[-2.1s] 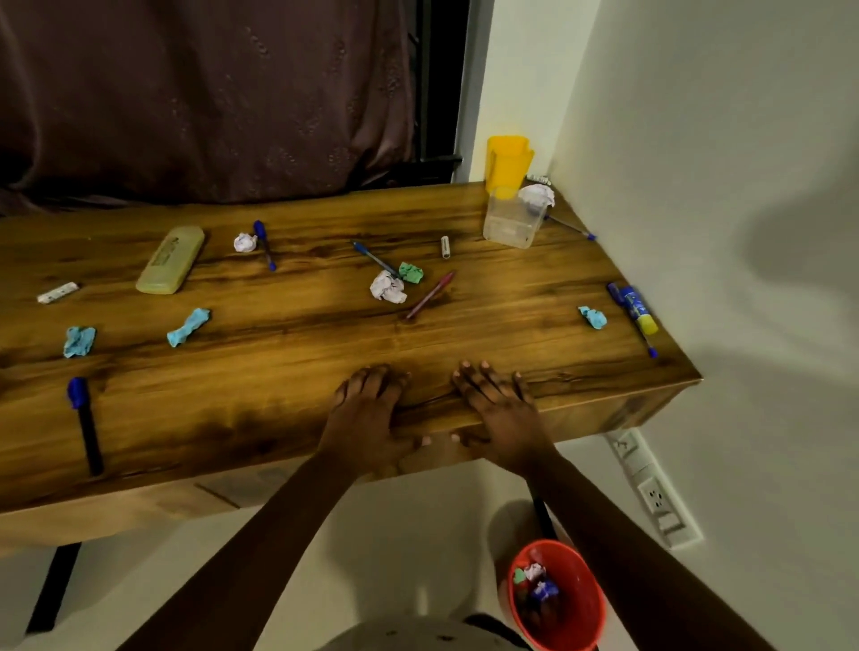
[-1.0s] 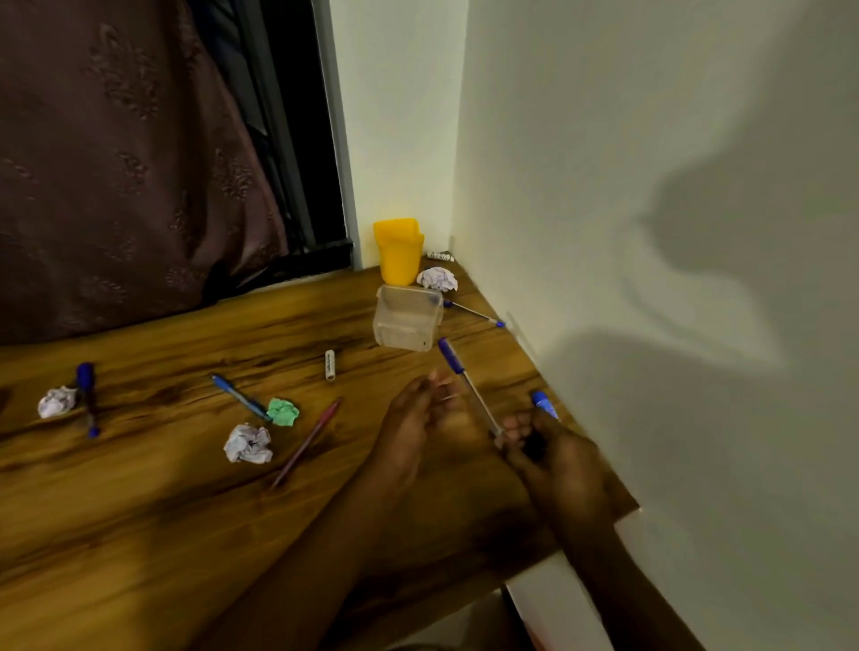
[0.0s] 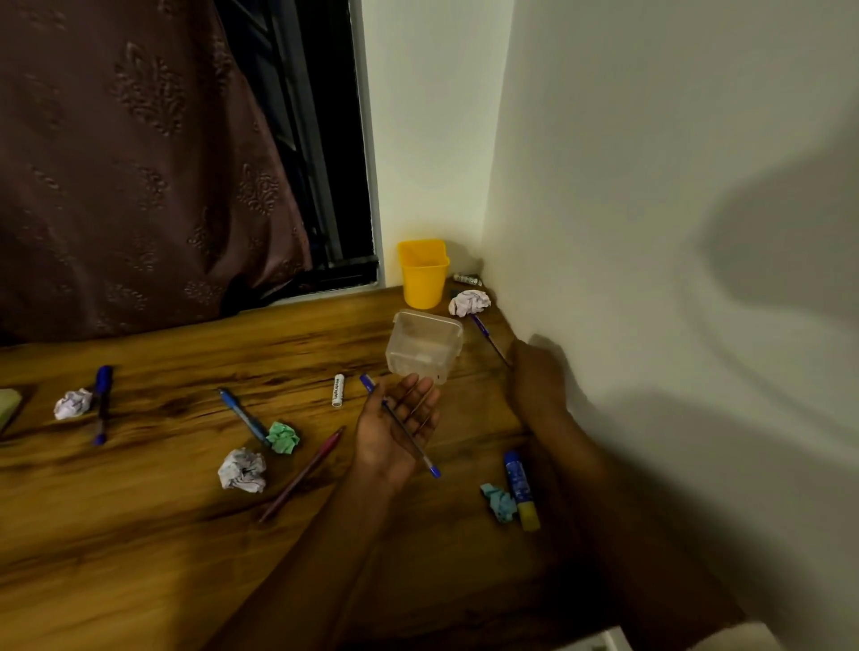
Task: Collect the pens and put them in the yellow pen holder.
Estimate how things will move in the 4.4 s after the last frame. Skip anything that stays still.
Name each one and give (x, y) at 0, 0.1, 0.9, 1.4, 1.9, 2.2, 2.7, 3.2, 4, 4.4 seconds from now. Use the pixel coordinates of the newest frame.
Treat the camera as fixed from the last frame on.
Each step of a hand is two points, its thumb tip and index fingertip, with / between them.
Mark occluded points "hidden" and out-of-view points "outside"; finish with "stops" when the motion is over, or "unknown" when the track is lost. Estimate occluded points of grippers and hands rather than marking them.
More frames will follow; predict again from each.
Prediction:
clear pen with blue cap: (400, 425) (404, 427) (225, 501) (101, 561) outside outside outside outside hidden hidden
clear pen with blue cap: (493, 342) (483, 345) (250, 489) (180, 526) (104, 582) (78, 584) (105, 528) (54, 525) hidden hidden
red pen: (302, 474) (302, 474) (315, 460) (279, 484) (72, 593) (25, 603) (75, 536) (33, 519) outside hidden
light blue pen: (244, 416) (244, 416) (244, 416) (244, 416) (244, 416) (244, 416) (211, 407) (36, 519) outside outside
blue ballpoint pen: (102, 404) (102, 404) (102, 404) (102, 404) (102, 404) (102, 404) (102, 404) (102, 404) outside outside
left hand: (386, 380)/(423, 378) (393, 381)/(427, 378) (232, 457)/(250, 436) (155, 495)/(190, 474) (64, 571)/(90, 552) (17, 575)/(50, 532) (52, 502)/(80, 476) (6, 495)/(12, 474) outside outside
right hand: (518, 360)/(513, 363) (509, 375)/(504, 367) (355, 441)/(332, 426) (312, 451)/(287, 448) (70, 523)/(45, 503) (209, 407)/(215, 404) (208, 414)/(209, 415) (31, 474)/(43, 469) outside outside

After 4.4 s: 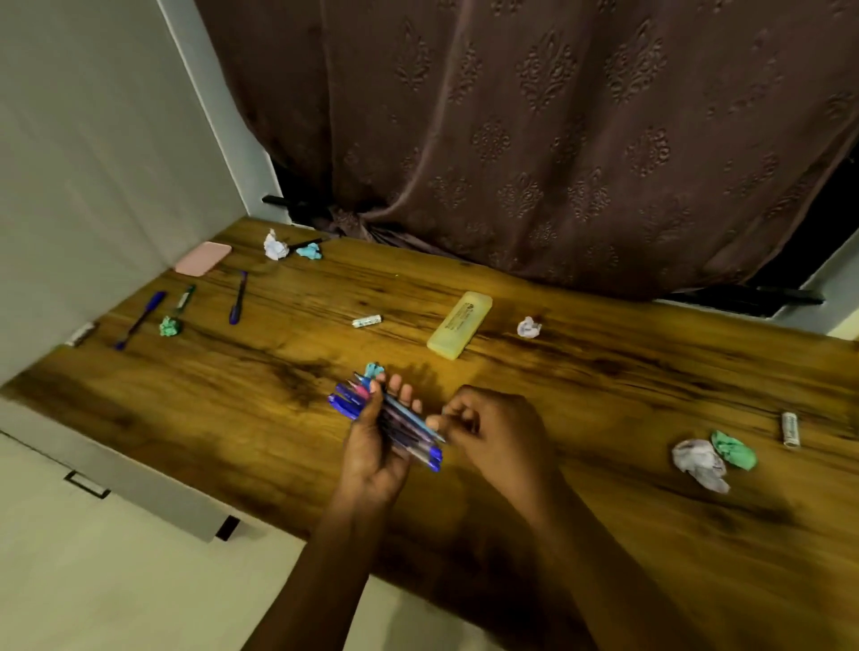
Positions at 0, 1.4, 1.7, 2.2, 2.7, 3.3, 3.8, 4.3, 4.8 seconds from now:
light blue pen: (409, 413) (163, 366) (166, 349) (145, 355) hidden hidden hidden hidden hidden
black pen with blue cap: hidden (168, 397) (168, 386) (153, 396) (94, 402) hidden hidden hidden hidden
clear pen with blue cap: (239, 297) (239, 297) (239, 299) (177, 276) (74, 361) hidden hidden hidden hidden
blue ballpoint pen: (141, 319) (141, 319) (141, 319) (141, 319) (141, 319) (109, 318) (139, 320) hidden hidden
black pen: (305, 244) (305, 244) (305, 244) (305, 244) (305, 244) (305, 244) (306, 241) (308, 238) (303, 214)
bunch of pens: (387, 423) (144, 377) (148, 360) (126, 365) (54, 371) (29, 383) (114, 317) (205, 271) (208, 279)
left hand: (388, 378)/(392, 376) (145, 342)/(154, 335) (147, 327)/(162, 323) (118, 331)/(138, 324) (51, 340)/(67, 334) (17, 352)/(44, 340) (123, 285)/(127, 290) (200, 244)/(205, 244) (207, 248)/(217, 254)
right hand: (426, 416)/(445, 418) (233, 318)/(236, 317) (227, 287)/(245, 277) (174, 284)/(171, 271) (79, 301)/(101, 310) (86, 332)/(104, 317) (126, 306)/(135, 302) (324, 241)/(324, 229) (333, 222)/(327, 218)

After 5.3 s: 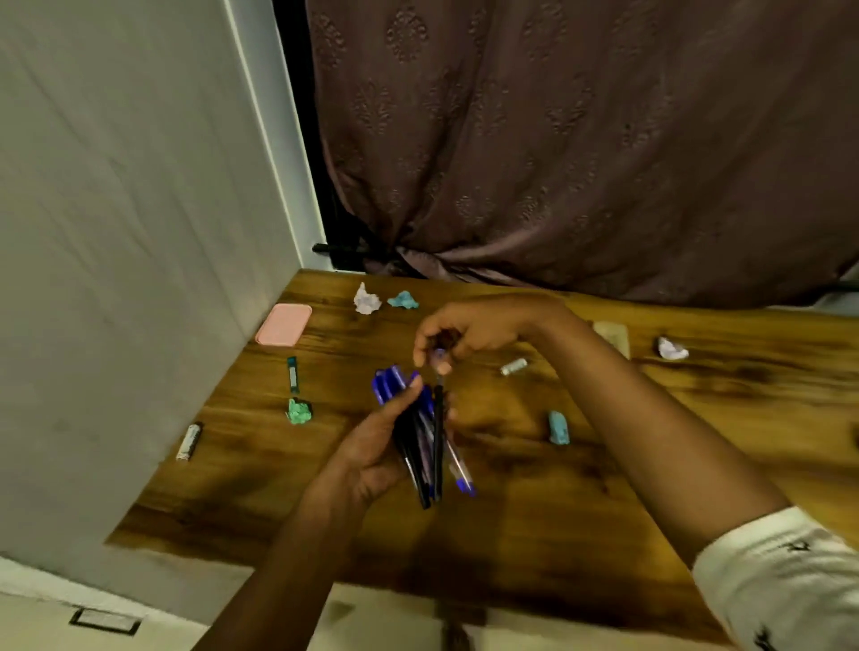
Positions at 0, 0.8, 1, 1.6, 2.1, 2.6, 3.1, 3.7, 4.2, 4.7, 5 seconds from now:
bunch of pens: (420, 434) outside outside outside outside outside outside outside outside outside outside
left hand: (428, 385)/(445, 391) outside outside outside outside outside outside outside outside outside outside
right hand: (437, 370)/(415, 365) outside outside outside outside outside outside outside outside outside outside

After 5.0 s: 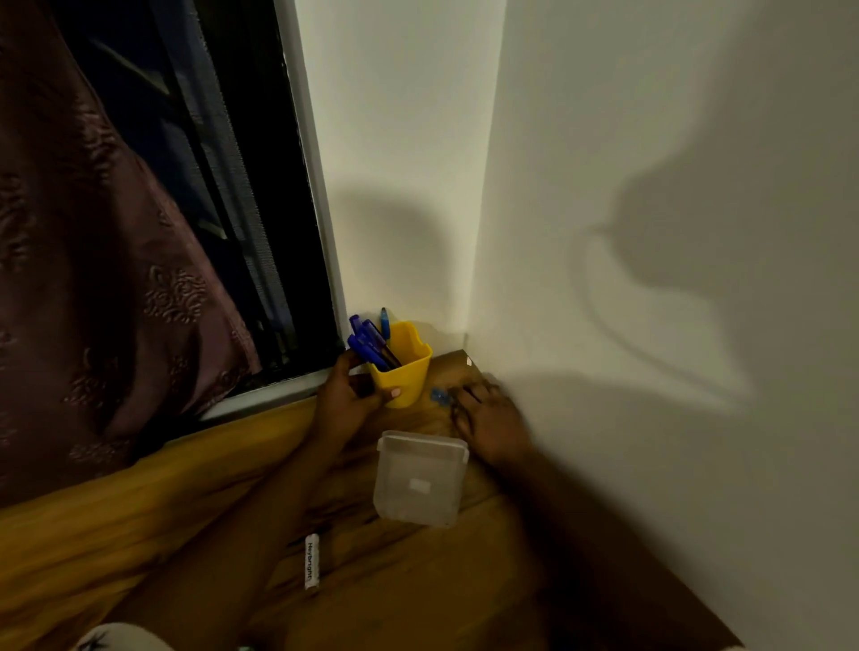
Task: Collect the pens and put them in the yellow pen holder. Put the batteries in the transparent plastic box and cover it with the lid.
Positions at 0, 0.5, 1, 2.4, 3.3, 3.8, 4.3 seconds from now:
bunch of pens: (373, 342) (420, 327) (438, 323) stops
yellow pen holder: (401, 364) (445, 350) (462, 348) stops
white battery: hidden hidden hidden (509, 454) outside hidden hidden
white battery: (311, 561) (311, 561) (311, 561) (311, 561) (304, 564) outside hidden
crumpled white paper: (476, 419) (481, 437) (482, 437) (498, 453) stops
left hand: (398, 393)/(365, 350) (444, 375)/(410, 335) (463, 369)/(426, 337) (382, 575)/(378, 529) outside outside unknown
right hand: (455, 407)/(450, 389) (465, 430)/(471, 414) (462, 432)/(474, 401) (487, 439)/(484, 427) (297, 586)/(314, 565) outside unknown

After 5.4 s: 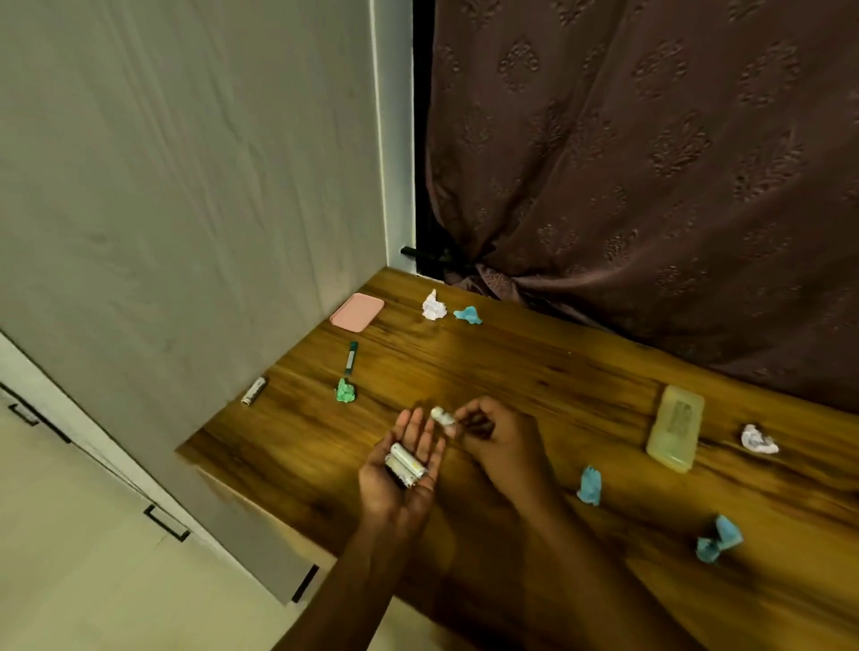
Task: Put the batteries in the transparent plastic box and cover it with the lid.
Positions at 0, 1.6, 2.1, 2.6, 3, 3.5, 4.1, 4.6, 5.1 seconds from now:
white battery: (254, 391) (520, 480) outside outside outside outside hidden hidden hidden
left hand: (396, 435)/(417, 411) (521, 452)/(554, 462) outside outside outside outside outside outside outside
right hand: (449, 432)/(452, 425) (535, 505)/(522, 429) outside outside outside outside outside outside outside

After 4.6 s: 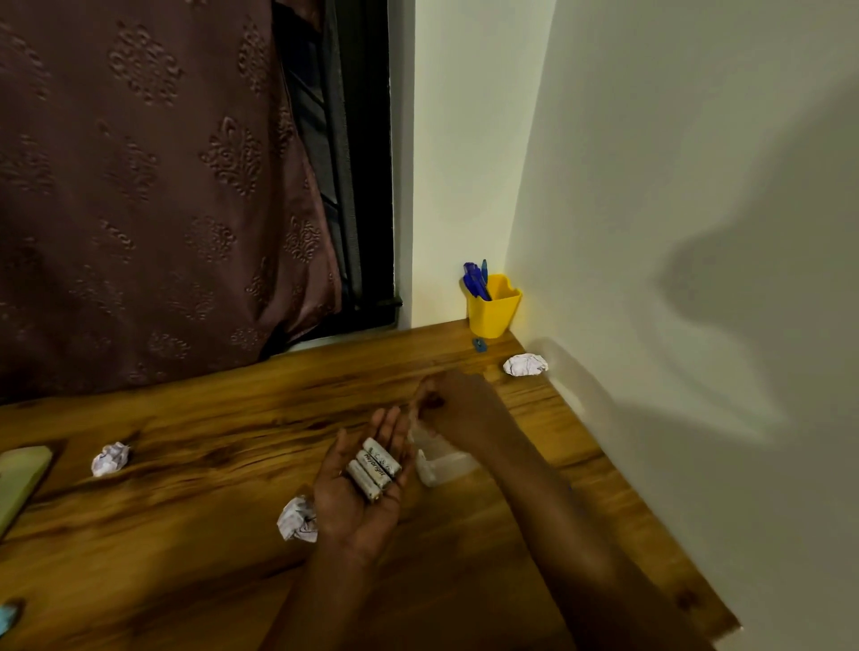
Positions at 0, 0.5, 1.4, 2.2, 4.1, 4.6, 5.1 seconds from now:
left hand: (359, 432)/(393, 409) (363, 431)/(392, 399) (351, 403)/(402, 387) (353, 398)/(400, 377) outside unknown
right hand: (425, 410)/(416, 414) (425, 404)/(444, 404) (392, 423)/(401, 423) (381, 438)/(383, 427) outside unknown

